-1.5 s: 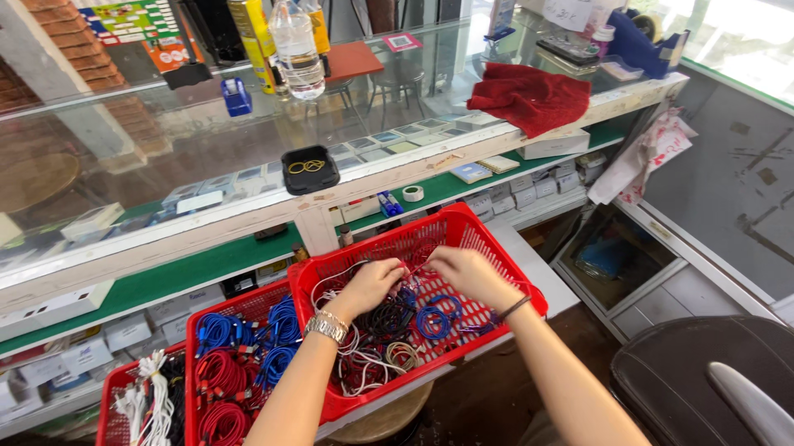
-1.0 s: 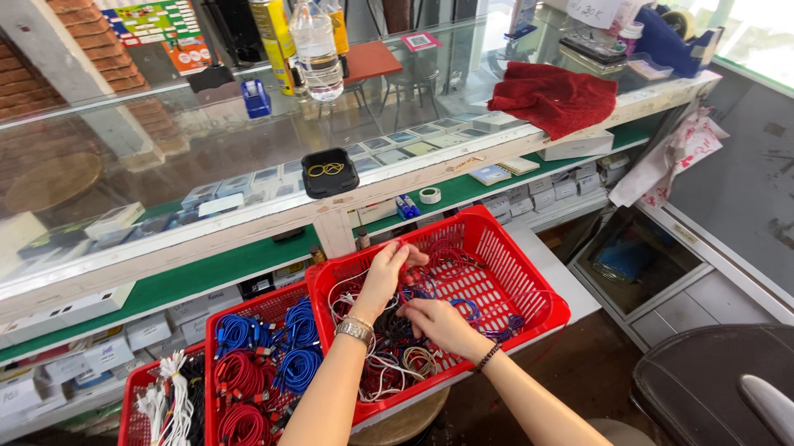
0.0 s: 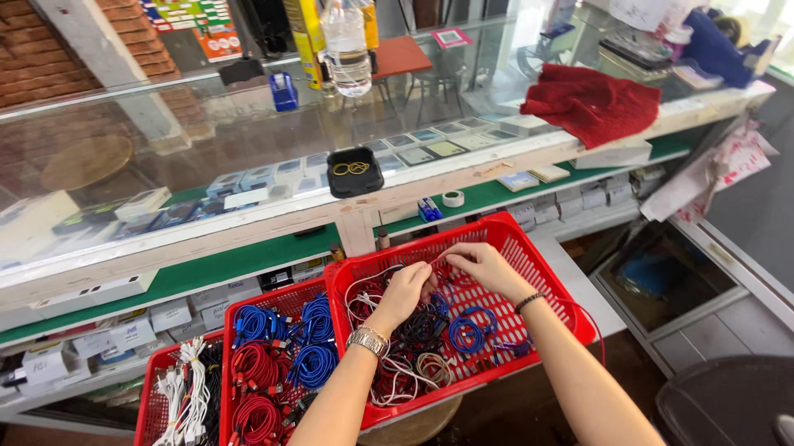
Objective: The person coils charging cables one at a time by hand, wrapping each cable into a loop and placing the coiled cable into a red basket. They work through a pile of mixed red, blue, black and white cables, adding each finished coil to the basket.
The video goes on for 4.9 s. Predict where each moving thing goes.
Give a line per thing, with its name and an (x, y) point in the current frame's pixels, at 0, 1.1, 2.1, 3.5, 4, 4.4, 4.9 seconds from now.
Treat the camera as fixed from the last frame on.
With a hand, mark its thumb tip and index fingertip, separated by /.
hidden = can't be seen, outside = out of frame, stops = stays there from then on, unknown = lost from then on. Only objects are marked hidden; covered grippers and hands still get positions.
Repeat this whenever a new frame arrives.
red charging cable: (434, 273) (399, 278) (390, 307) (260, 416) (265, 415) (256, 419) (256, 419)
left hand: (428, 266)/(432, 286) (383, 260)/(392, 267) (392, 288)/(393, 306) (254, 418)/(245, 412) (266, 398)/(247, 396) (385, 311)/(377, 315) (435, 308)/(424, 314)
right hand: (449, 259)/(443, 259) (414, 304)/(405, 304) (400, 318)/(401, 313) (266, 387)/(268, 382) (274, 374)/(277, 367) (425, 296)/(426, 293) (455, 381)/(463, 381)

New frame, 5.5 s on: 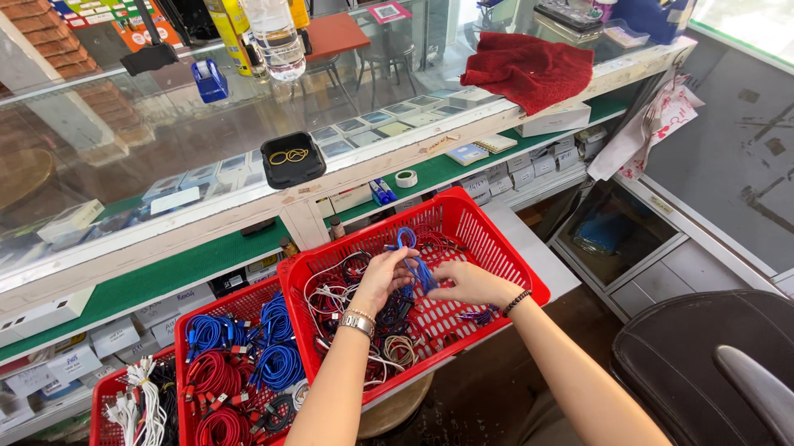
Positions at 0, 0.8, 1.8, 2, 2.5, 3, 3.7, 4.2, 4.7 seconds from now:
blue charging cable: (413, 260) (409, 255) (403, 259) (380, 259) (404, 257) (393, 253) (383, 246) (373, 257) (395, 210)
left hand: (404, 249)/(415, 255) (389, 253)/(378, 225) (340, 256)/(350, 257) (309, 261)/(314, 261) (394, 246)/(400, 247) (390, 272)/(388, 272) (368, 260)/(375, 274) (362, 241)/(371, 249) (324, 237)/(329, 243)
right hand: (430, 298)/(428, 286) (405, 247)/(406, 259) (428, 261)/(433, 276) (441, 263)/(446, 264) (427, 243)/(422, 250) (433, 235)/(429, 240) (454, 196)/(447, 203) (402, 258)/(378, 278) (472, 198)/(462, 211)

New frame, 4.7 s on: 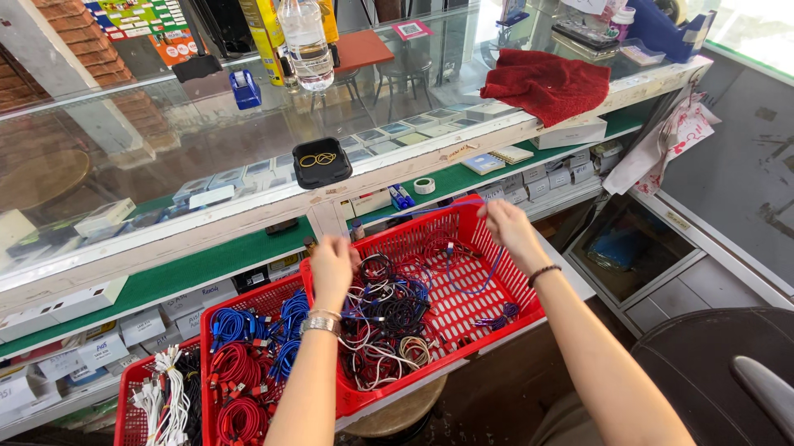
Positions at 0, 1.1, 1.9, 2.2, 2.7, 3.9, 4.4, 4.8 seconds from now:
blue charging cable: (416, 213) (413, 238) (386, 248) (350, 269) (368, 258) (332, 239) (363, 269) (392, 262)
left hand: (345, 238)/(349, 244) (397, 254)/(389, 263) (360, 268)/(375, 274) (354, 236)/(365, 232) (366, 260)/(372, 258) (346, 243)/(335, 247) (347, 277)/(343, 291) (365, 239)/(376, 239)
right hand: (490, 205)/(479, 217) (438, 223)/(440, 227) (430, 226)/(434, 227) (360, 317)/(355, 319) (396, 271)/(392, 274) (434, 261)/(428, 267) (468, 253)/(460, 232) (388, 294)/(386, 296)

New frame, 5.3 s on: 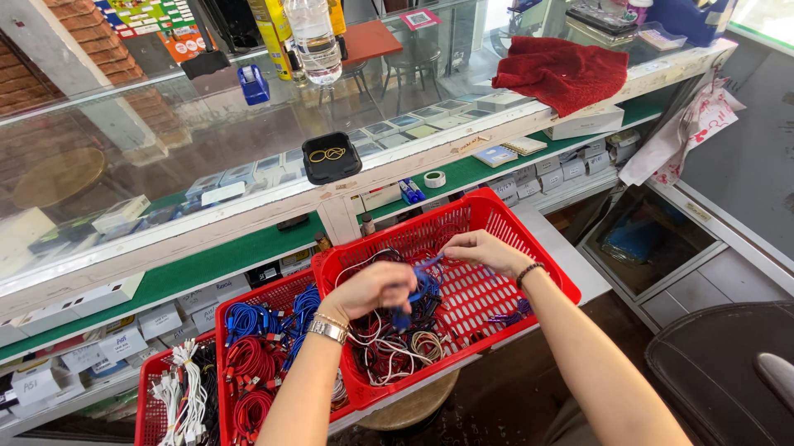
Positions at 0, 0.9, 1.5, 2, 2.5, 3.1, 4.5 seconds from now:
blue charging cable: (408, 290) (375, 265) (389, 265) (356, 266) (277, 325) (238, 349) (305, 352)
left hand: (417, 271)/(410, 293) (355, 246)/(350, 277) (386, 249)/(389, 280) (388, 248)/(387, 260) (329, 257)/(349, 285) (304, 333)/(301, 322) (370, 280)/(366, 272)
right hand: (445, 251)/(439, 256) (479, 240)/(465, 246) (429, 241)/(426, 244) (404, 283)/(398, 285) (350, 294)/(340, 255) (302, 326)/(306, 318) (419, 300)/(429, 295)

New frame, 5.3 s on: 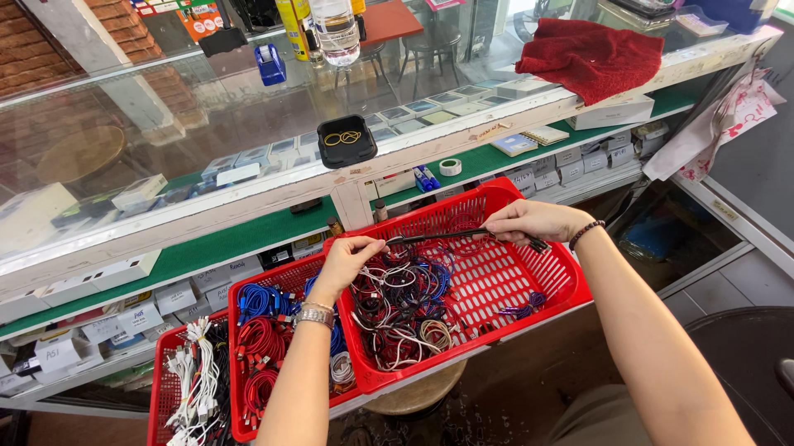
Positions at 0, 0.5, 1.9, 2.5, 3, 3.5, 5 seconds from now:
black charging cable: (434, 237) (407, 237) (389, 244) (407, 251) (420, 228) (421, 231) (378, 211)
left hand: (381, 242)/(386, 243) (400, 222)/(404, 230) (377, 221)/(384, 230) (413, 242)/(402, 249) (409, 232)/(423, 249) (401, 195)/(424, 205) (357, 184)/(368, 186)
right hand: (485, 225)/(491, 241) (422, 246)/(420, 247) (436, 260)/(442, 274) (438, 240)/(430, 204) (450, 200)/(453, 212) (439, 232)/(427, 236) (434, 269)/(428, 285)

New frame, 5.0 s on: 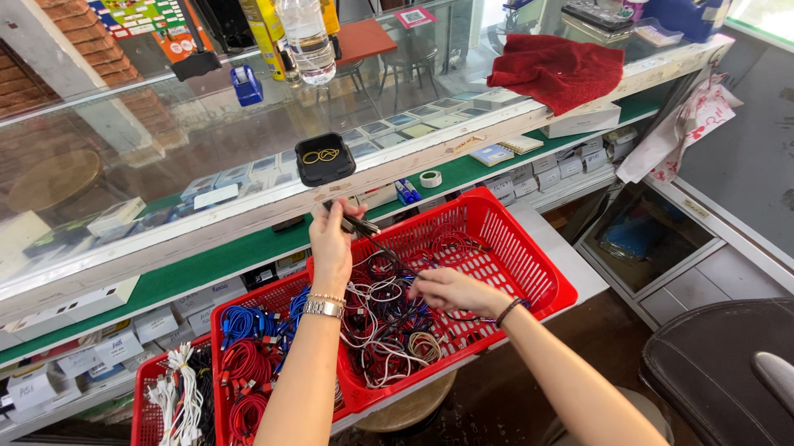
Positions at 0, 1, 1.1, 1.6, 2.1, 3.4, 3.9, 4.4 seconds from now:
black charging cable: (360, 227) (373, 241) (390, 261) (382, 244) (408, 266) (421, 272) (403, 255) (409, 268)
left hand: (337, 201)/(348, 202) (382, 240)/(388, 244) (389, 258)/(392, 272) (387, 238)/(394, 245) (392, 249)/(392, 270) (415, 268)/(420, 269) (400, 250)/(397, 250) (404, 264)/(411, 266)
right hand: (418, 282)/(413, 298) (389, 316)/(388, 328) (406, 271)/(402, 274) (393, 306)/(389, 311) (423, 253)/(415, 268) (465, 246)/(457, 251) (426, 305)/(421, 309) (420, 255)/(422, 251)

